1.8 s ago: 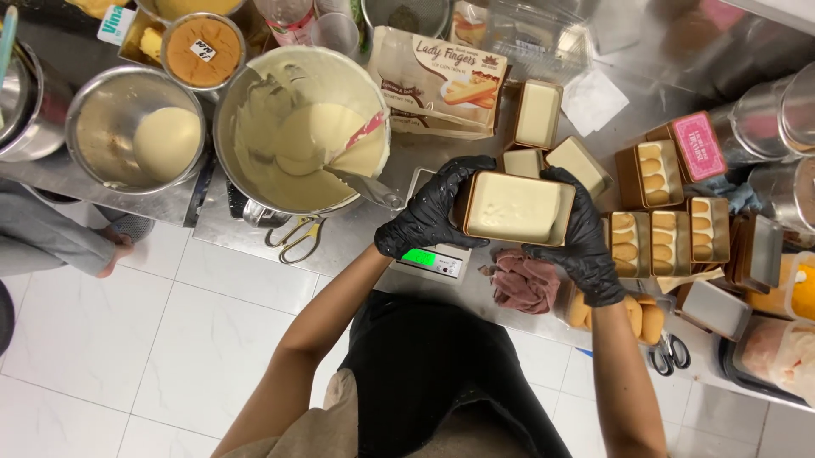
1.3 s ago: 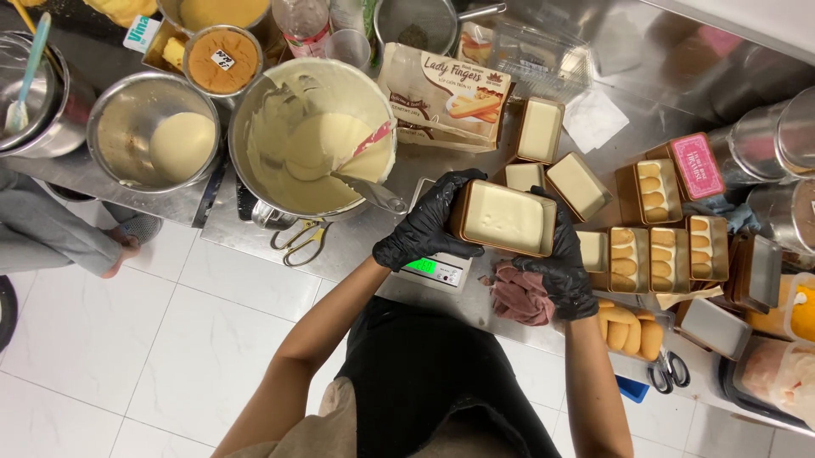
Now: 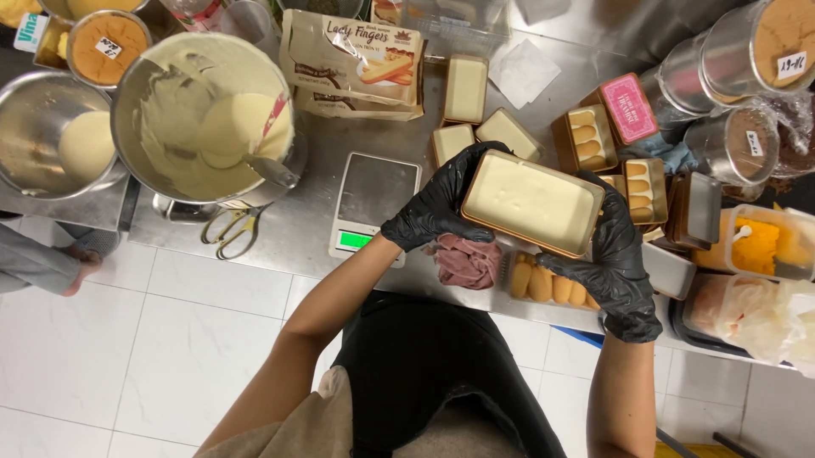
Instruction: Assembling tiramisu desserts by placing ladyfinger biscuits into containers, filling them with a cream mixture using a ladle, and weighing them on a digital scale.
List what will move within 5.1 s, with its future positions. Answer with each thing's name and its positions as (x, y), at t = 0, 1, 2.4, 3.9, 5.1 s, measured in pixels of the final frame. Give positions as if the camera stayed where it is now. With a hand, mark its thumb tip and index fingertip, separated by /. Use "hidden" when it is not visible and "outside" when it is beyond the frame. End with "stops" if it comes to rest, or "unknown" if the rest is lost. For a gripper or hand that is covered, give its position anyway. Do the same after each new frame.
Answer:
gold rectangular tin of cream: (531, 204) (555, 97) (523, 78) stops
gold rectangular tin with ladyfingers and cream: (587, 137) hidden (579, 134) (382, 197) (382, 197)
left hand: (492, 238)/(503, 154) (453, 185)/(428, 147) (390, 199)/(372, 168) (239, 294)/(237, 260) (201, 212)/(175, 177)
right hand: (540, 261)/(578, 184) (548, 136)/(597, 91) (563, 157)/(621, 113) (428, 237)/(454, 196) (400, 250)/(406, 250)

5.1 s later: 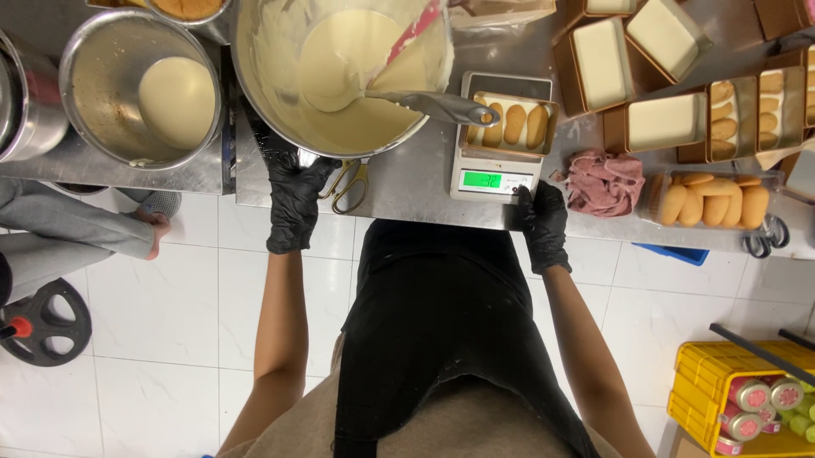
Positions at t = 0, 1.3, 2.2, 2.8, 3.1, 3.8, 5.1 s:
metal ladle: (395, 97) (340, 108) (407, 57) (637, 100) (630, 170) (573, 195) (582, 201)
large steel mixing bowl of cream: (341, 53) (326, 53) (324, 50) (312, 49) (313, 56) stops
left hand: (332, 160)/(300, 120) (326, 158)/(322, 148) (325, 157)/(317, 149) (310, 157)/(302, 145) (309, 164)/(275, 128) (309, 170)/(274, 130) (307, 168)/(269, 129)
right hand: (522, 189)/(527, 189) (370, 138)/(347, 116) (493, 63)/(485, 45) outside/(770, 158) (738, 252)/(722, 233) (624, 289)/(625, 274) (637, 281)/(641, 279)

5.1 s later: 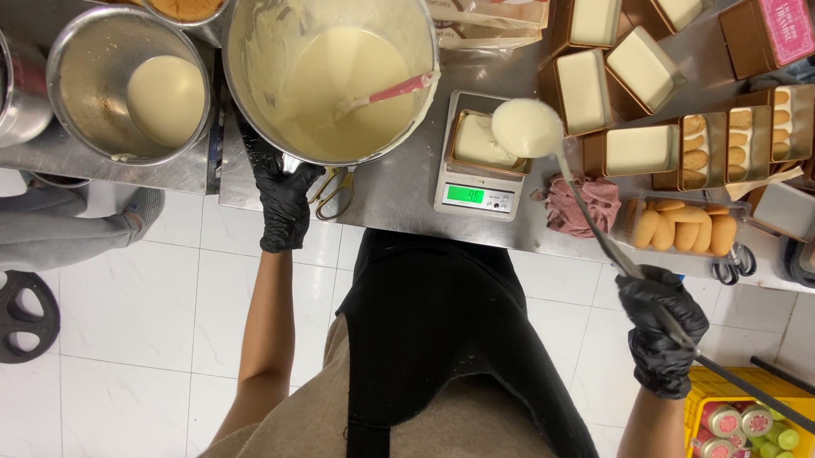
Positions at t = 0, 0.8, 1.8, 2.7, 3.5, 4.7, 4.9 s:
metal ladle: (586, 214) (564, 226) (570, 226) (571, 225) (563, 220) (582, 219) (581, 221)
right hand: (638, 294)/(641, 292) (586, 311)/(576, 298) (588, 310)/(593, 302) (593, 310)/(596, 308) (592, 309)/(594, 303) (626, 318)/(618, 311) (625, 315)/(616, 307)

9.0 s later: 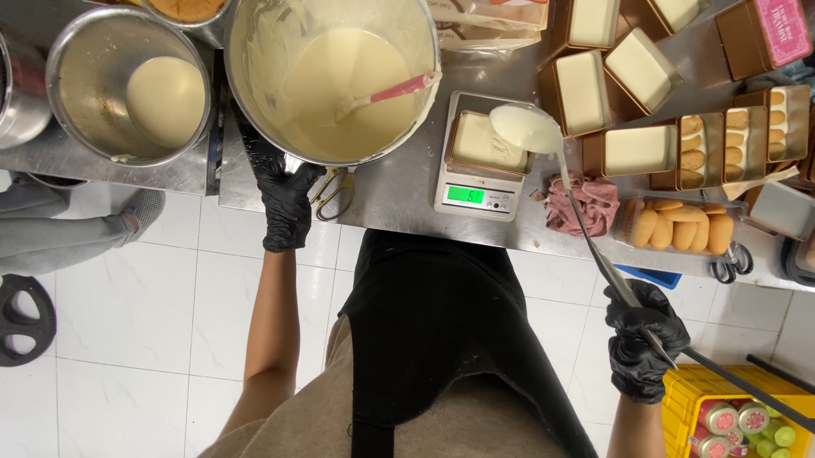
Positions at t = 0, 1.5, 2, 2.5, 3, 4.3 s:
gold rectangular tin with ladyfingers and cream: (490, 142) (490, 142) (490, 142) (490, 142) (490, 142) (532, 171)
metal ladle: (578, 219) (607, 190) (610, 184) (451, 134) (354, 132) (398, 106)
left hand: (319, 169)/(283, 130) (321, 168)/(296, 137) (318, 167)/(300, 142) (317, 164)/(300, 142) (378, 221)/(361, 187) (497, 207)/(502, 128)
right hand: (629, 314)/(623, 319) (710, 282)/(693, 283) (713, 275)/(691, 287) (538, 208)/(535, 198) (426, 224)/(412, 178) (549, 221)/(585, 145)

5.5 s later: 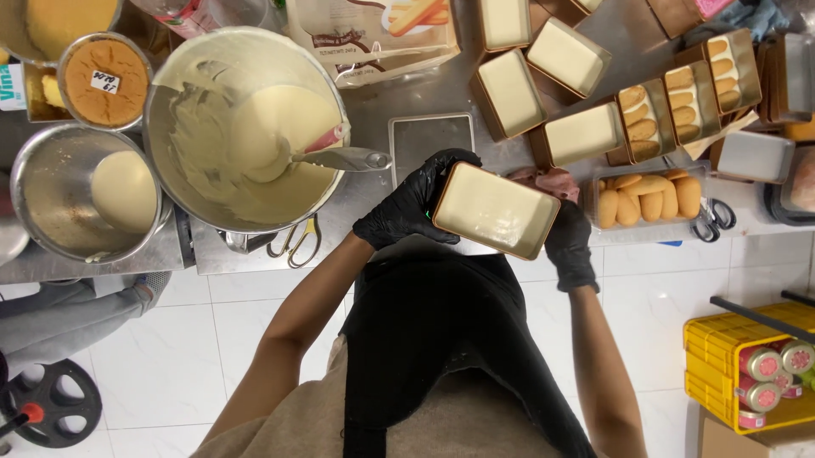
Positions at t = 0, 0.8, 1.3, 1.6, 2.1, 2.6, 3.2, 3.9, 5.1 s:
gold rectangular tin with ladyfingers and cream: (497, 211) (526, 246) (513, 241) (496, 211) (555, 174) (666, 26) (644, 27) stops
gold rectangular tin with ladyfingers and cream: (639, 122) (639, 122) (639, 122) (639, 122) (639, 122) (639, 122) (639, 122) (652, 125) (432, 156)
pink cloth: (548, 184) (531, 192) (554, 222) (550, 222) (550, 222) (550, 222) (550, 222) (536, 206) (487, 198)
left hand: (460, 241)/(473, 157) (462, 246)/(490, 175) (461, 244)/(490, 171) (456, 239)/(482, 163) (519, 205)/(541, 131) (536, 179)/(547, 136) (471, 207)/(478, 182) (532, 242)/(534, 222) (386, 213)/(380, 191)
right hand: (542, 212)/(546, 204) (546, 205)/(541, 196) (571, 247)/(563, 245) (569, 221)/(569, 194) (557, 228)/(596, 137) (646, 72)/outside (647, 65)/(695, 31) (634, 162)/(640, 167) (478, 191)/(477, 179)

